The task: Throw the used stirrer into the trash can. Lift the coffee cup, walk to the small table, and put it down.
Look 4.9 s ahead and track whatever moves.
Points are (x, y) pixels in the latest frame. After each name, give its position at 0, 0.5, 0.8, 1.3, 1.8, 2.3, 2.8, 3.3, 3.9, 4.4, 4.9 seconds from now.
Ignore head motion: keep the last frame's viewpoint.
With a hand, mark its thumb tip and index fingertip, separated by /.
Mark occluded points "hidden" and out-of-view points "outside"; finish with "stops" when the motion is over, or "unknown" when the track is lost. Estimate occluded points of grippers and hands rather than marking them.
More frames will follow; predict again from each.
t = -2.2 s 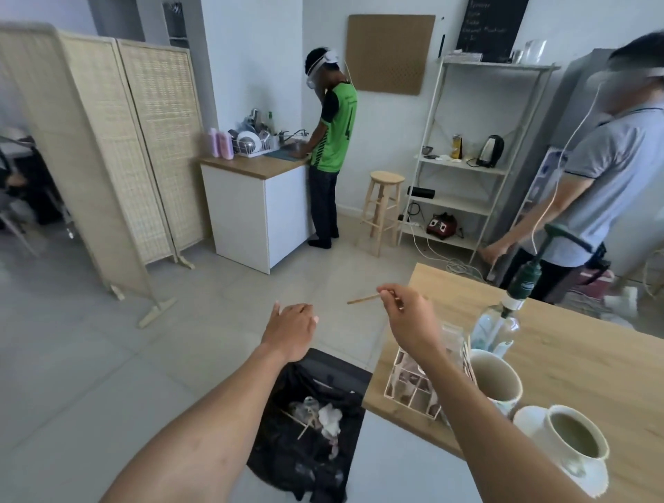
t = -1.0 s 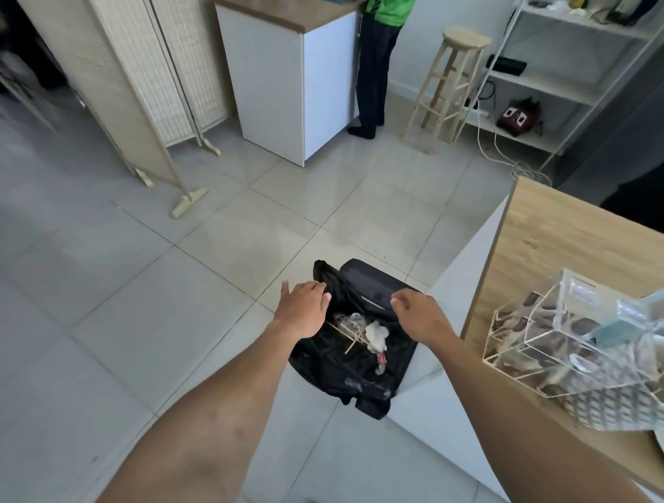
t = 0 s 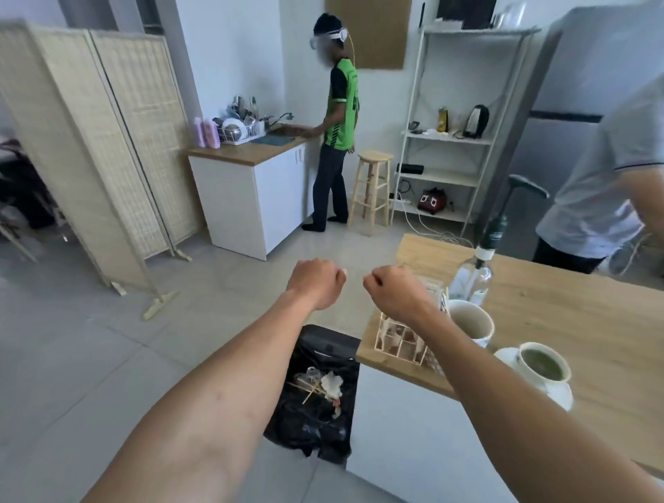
white coffee cup: (539, 370) (539, 370) (539, 370) (539, 370) (539, 370) (539, 370) (538, 370) (541, 373) (619, 403) outside outside
white saucer: (532, 382) (532, 382) (532, 382) (532, 382) (532, 382) (532, 382) (533, 387) (537, 391) (609, 419) outside outside
left hand: (340, 264)/(328, 287) (493, 311)/(479, 331) (591, 350)/(570, 370) (568, 359)/(548, 350) (535, 355)/(507, 344) (527, 349)/(492, 343) (523, 345)/(494, 359) (522, 347)/(497, 359) (599, 367)/(569, 373) outside outside
right hand: (370, 276)/(380, 299) (568, 331)/(592, 361) outside outside (613, 357)/(605, 372) (577, 358)/(568, 376) (568, 346)/(548, 373) (570, 354)/(554, 381) outside/(635, 416) outside outside

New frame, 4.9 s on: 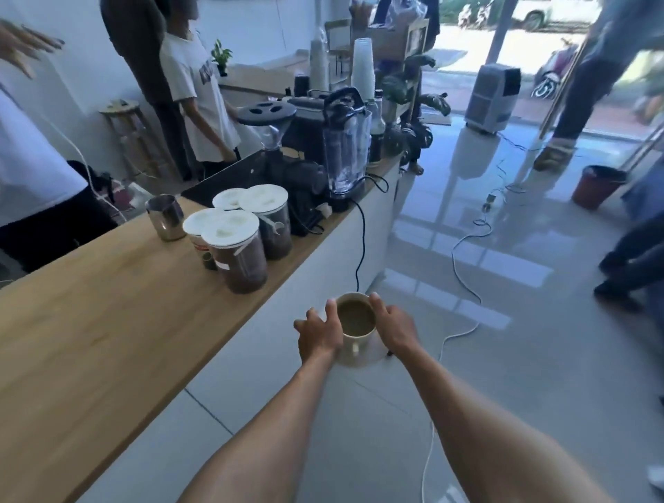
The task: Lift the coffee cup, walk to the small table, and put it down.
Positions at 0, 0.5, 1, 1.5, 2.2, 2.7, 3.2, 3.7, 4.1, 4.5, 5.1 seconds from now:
white coffee cup: (355, 319) (458, 310) (514, 293) (546, 270) (597, 285) outside outside outside outside outside outside
white saucer: (356, 336) (453, 326) (506, 307) (536, 284) (585, 299) outside outside outside outside outside outside
left hand: (329, 299)/(317, 308) (438, 284)/(419, 292) (501, 263)/(480, 269) (538, 239)/(521, 247) (593, 250)/(576, 260) outside outside outside outside outside outside
right hand: (375, 292)/(373, 321) (486, 290)/(476, 319) (545, 277)/(530, 304) (581, 254)/(558, 280) (639, 277)/(611, 301) outside outside outside outside outside outside

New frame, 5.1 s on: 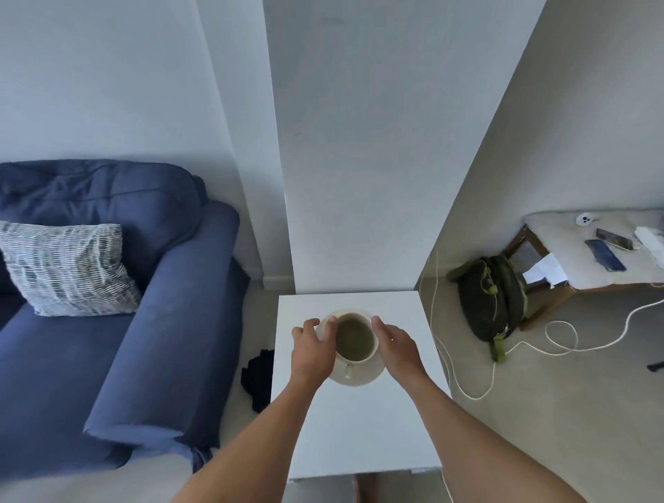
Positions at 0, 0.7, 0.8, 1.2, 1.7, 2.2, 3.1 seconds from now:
white coffee cup: (354, 340) (364, 327) (364, 327) (362, 337) (359, 347) (359, 350) (360, 353)
white saucer: (353, 351) (363, 328) (363, 329) (362, 338) (359, 345) stops
left hand: (330, 316)/(318, 319) (348, 310)/(340, 319) (348, 312)/(341, 322) (347, 326)/(346, 342) (345, 337)/(346, 349) (346, 340)/(336, 342) (345, 341)/(335, 344)
right hand: (375, 316)/(372, 344) (379, 309)/(383, 330) (378, 310)/(380, 327) (376, 320)/(378, 331) (370, 331)/(371, 335) (371, 335)/(375, 333) (372, 339)/(377, 338)

